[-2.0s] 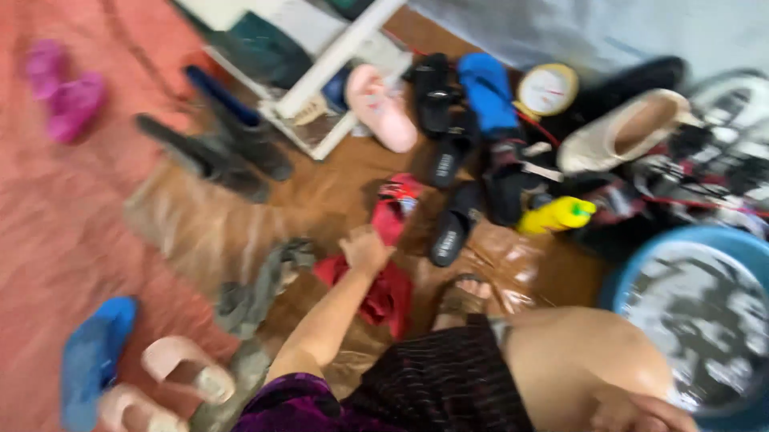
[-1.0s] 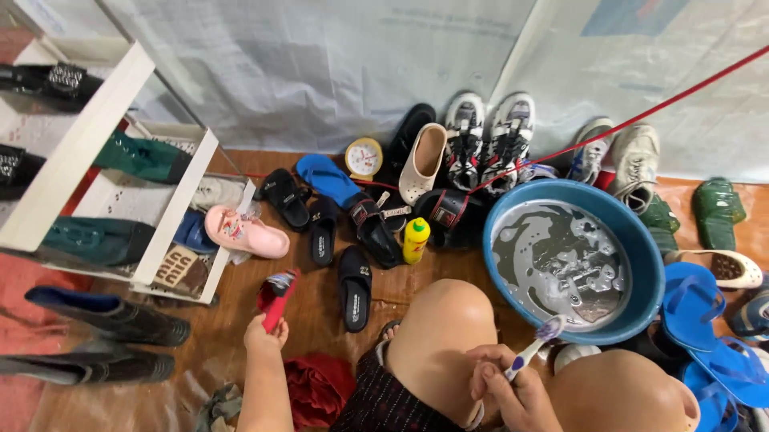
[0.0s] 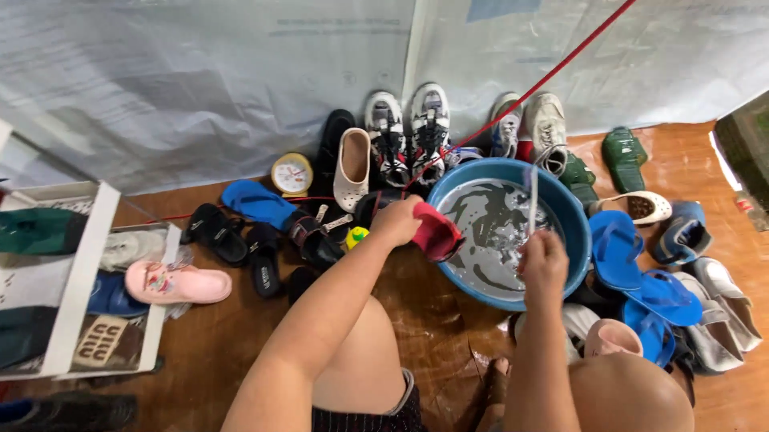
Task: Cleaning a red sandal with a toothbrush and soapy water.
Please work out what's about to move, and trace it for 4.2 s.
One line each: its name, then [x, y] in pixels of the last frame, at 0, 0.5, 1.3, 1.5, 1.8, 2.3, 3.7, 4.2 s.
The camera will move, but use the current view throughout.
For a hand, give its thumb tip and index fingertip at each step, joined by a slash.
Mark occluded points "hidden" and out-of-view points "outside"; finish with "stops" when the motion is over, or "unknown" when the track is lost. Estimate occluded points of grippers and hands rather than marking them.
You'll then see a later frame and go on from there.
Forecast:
white and purple toothbrush: [532, 210] [489, 272] [466, 246] [447, 238] [452, 239] [468, 244] [467, 258] [462, 250]
left hand: [422, 223]/[420, 212] [416, 233]/[421, 217] [414, 234]/[413, 225] [414, 233]/[413, 224] [414, 234]/[413, 225] [407, 234]/[408, 226] [386, 237]/[388, 239] [399, 242]/[393, 236]
right hand: [535, 243]/[527, 240] [497, 288]/[496, 287] [471, 273]/[467, 255] [464, 270]/[458, 251] [469, 271]/[464, 252] [480, 277]/[474, 260] [475, 286]/[471, 270] [467, 279]/[465, 262]

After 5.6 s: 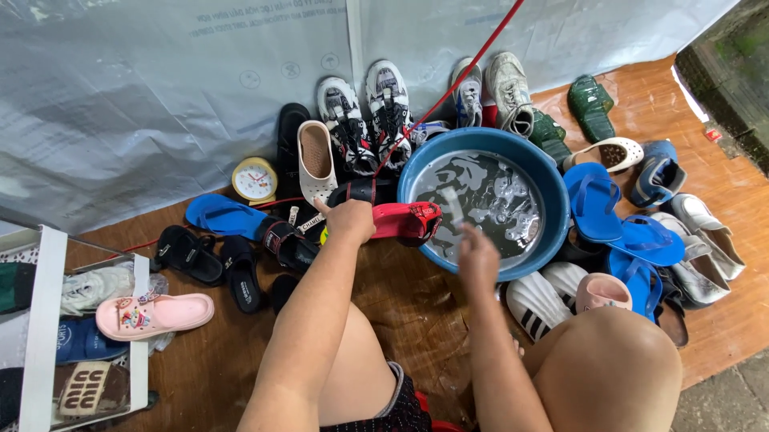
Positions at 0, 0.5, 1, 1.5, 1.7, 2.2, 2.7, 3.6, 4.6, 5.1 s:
red sandal: [400, 221] [405, 218] [404, 216] [404, 218] [405, 218] [401, 218] [404, 218] [416, 226] [416, 191] [404, 201]
white and purple toothbrush: [457, 215] [478, 219] [446, 217] [452, 220] [459, 231] [444, 211] [450, 196] [478, 241] [471, 246] [501, 211]
left hand: [360, 219]/[364, 228] [355, 213]/[365, 223] [359, 216]/[367, 228] [353, 217]/[362, 229] [351, 217]/[361, 229] [360, 223]/[362, 233] [362, 221]/[367, 229] [386, 214]/[381, 216] [384, 202]/[372, 203] [377, 198]/[367, 196]
right hand: [465, 243]/[462, 226] [486, 243]/[484, 232] [460, 245]/[454, 233] [466, 247]/[459, 234] [469, 251]/[464, 241] [457, 244]/[452, 229] [434, 210]/[447, 221] [468, 234]/[464, 239] [452, 246]/[444, 251] [485, 231]/[485, 220]

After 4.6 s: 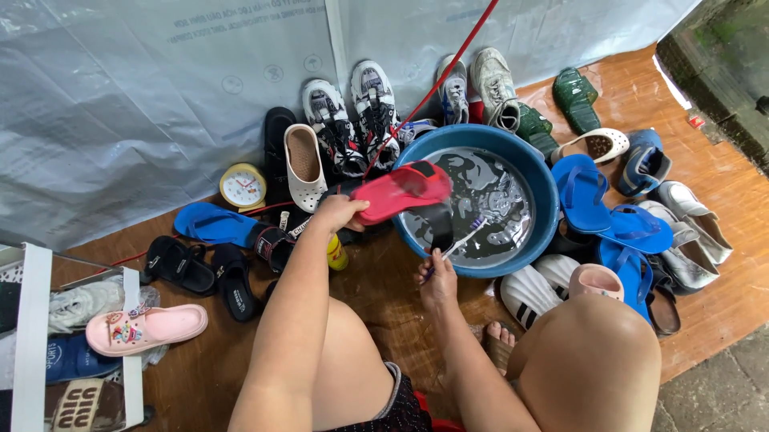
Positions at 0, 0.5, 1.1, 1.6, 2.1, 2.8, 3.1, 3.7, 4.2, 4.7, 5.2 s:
red sandal: [400, 192] [388, 202] [385, 217] [394, 227] [402, 211] [397, 208] [401, 208] [396, 208] [393, 213] [389, 212] [385, 213]
white and purple toothbrush: [458, 245] [485, 209] [437, 217] [434, 217] [480, 210] [471, 220] [427, 206] [420, 207] [444, 218] [424, 215] [423, 216]
left hand: [368, 204]/[356, 205] [361, 200]/[351, 199] [359, 197]/[348, 203] [370, 214]/[361, 213] [384, 210]/[375, 204] [376, 209]/[367, 200] [383, 206]/[372, 199] [374, 213]/[362, 205] [361, 221]/[350, 210] stops
right hand: [439, 245]/[431, 250] [471, 229]/[470, 218] [429, 249]/[423, 247] [428, 247]/[417, 228] [458, 238]/[453, 229] [476, 243]/[475, 235] [436, 240]/[433, 218] [434, 243]/[431, 224] [452, 248]/[448, 230] [437, 247]/[434, 228] [432, 248]/[430, 228]

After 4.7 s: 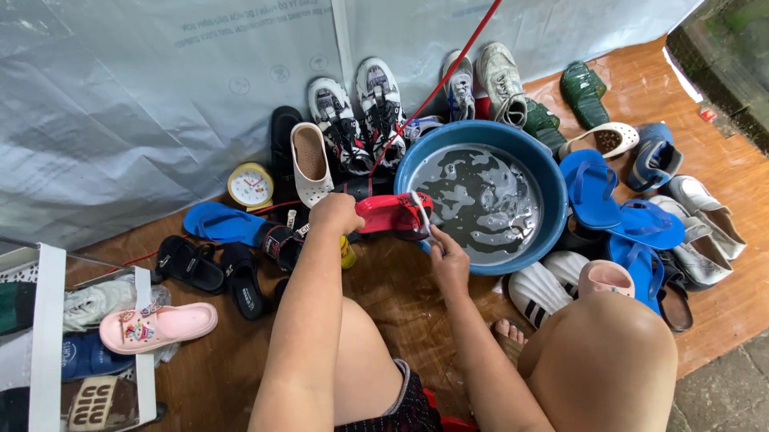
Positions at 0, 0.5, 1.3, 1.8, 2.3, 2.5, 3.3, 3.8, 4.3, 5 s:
white and purple toothbrush: [424, 216] [423, 217] [458, 216] [430, 215] [449, 213] [453, 229] [449, 226] [456, 221] [434, 224] [467, 212]
right hand: [438, 248]/[434, 229] [433, 249]/[431, 229] [468, 242]/[465, 230] [447, 246]/[440, 226] [461, 244]/[455, 226] [466, 250]/[460, 237] [469, 247]/[465, 232] [472, 244]/[466, 228] [456, 245]/[451, 231] [480, 241]/[475, 231]

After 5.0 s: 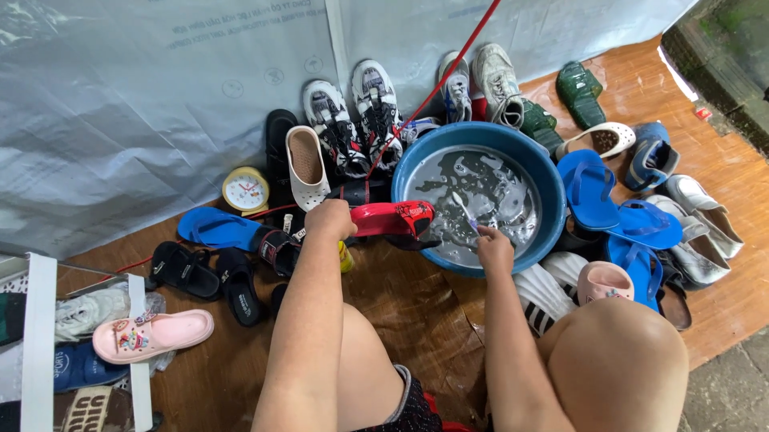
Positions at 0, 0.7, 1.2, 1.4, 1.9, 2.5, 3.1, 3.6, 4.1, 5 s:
white and purple toothbrush: [467, 214] [431, 222] [449, 221] [440, 218] [436, 220] [429, 213] [398, 220] [491, 227] [405, 215] [431, 219]
left hand: [353, 230]/[343, 218] [353, 230]/[344, 219] [351, 230]/[343, 227] [352, 230]/[344, 227] [356, 230]/[345, 224] [359, 228]/[349, 219] [361, 231]/[351, 216] [364, 221]/[355, 211] [367, 215]/[359, 208] [356, 225]/[348, 212]
right hand: [480, 243]/[475, 233] [452, 247]/[446, 233] [463, 248]/[458, 235] [460, 247]/[452, 236] [455, 247]/[452, 234] [446, 243]/[440, 228] [421, 246]/[415, 233] [495, 241]/[495, 239] [429, 243]/[422, 230] [450, 247]/[446, 238]

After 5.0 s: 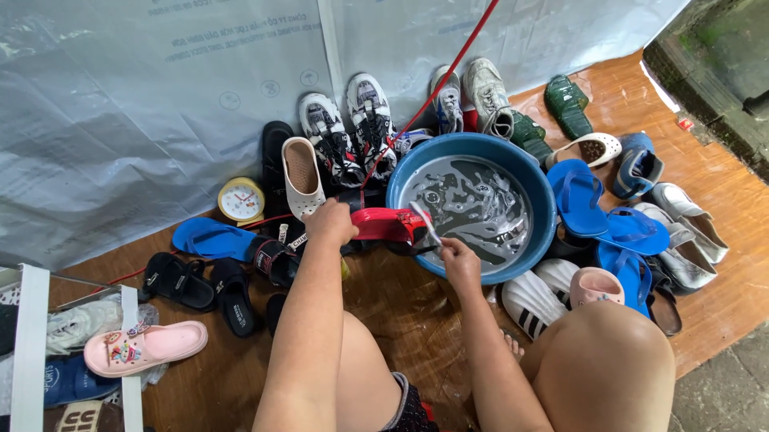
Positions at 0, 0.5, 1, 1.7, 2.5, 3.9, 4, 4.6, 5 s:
white and purple toothbrush: [428, 226] [444, 232] [451, 222] [432, 222] [448, 244] [419, 222] [441, 221] [467, 241] [413, 221]
right hand: [447, 253]/[442, 244] [457, 253]/[453, 247] [463, 247]/[459, 243] [449, 248]/[445, 241] [465, 255]/[463, 252] [438, 248]/[434, 239] [453, 245]/[449, 238] [476, 258]/[476, 255] [432, 249]/[427, 238]

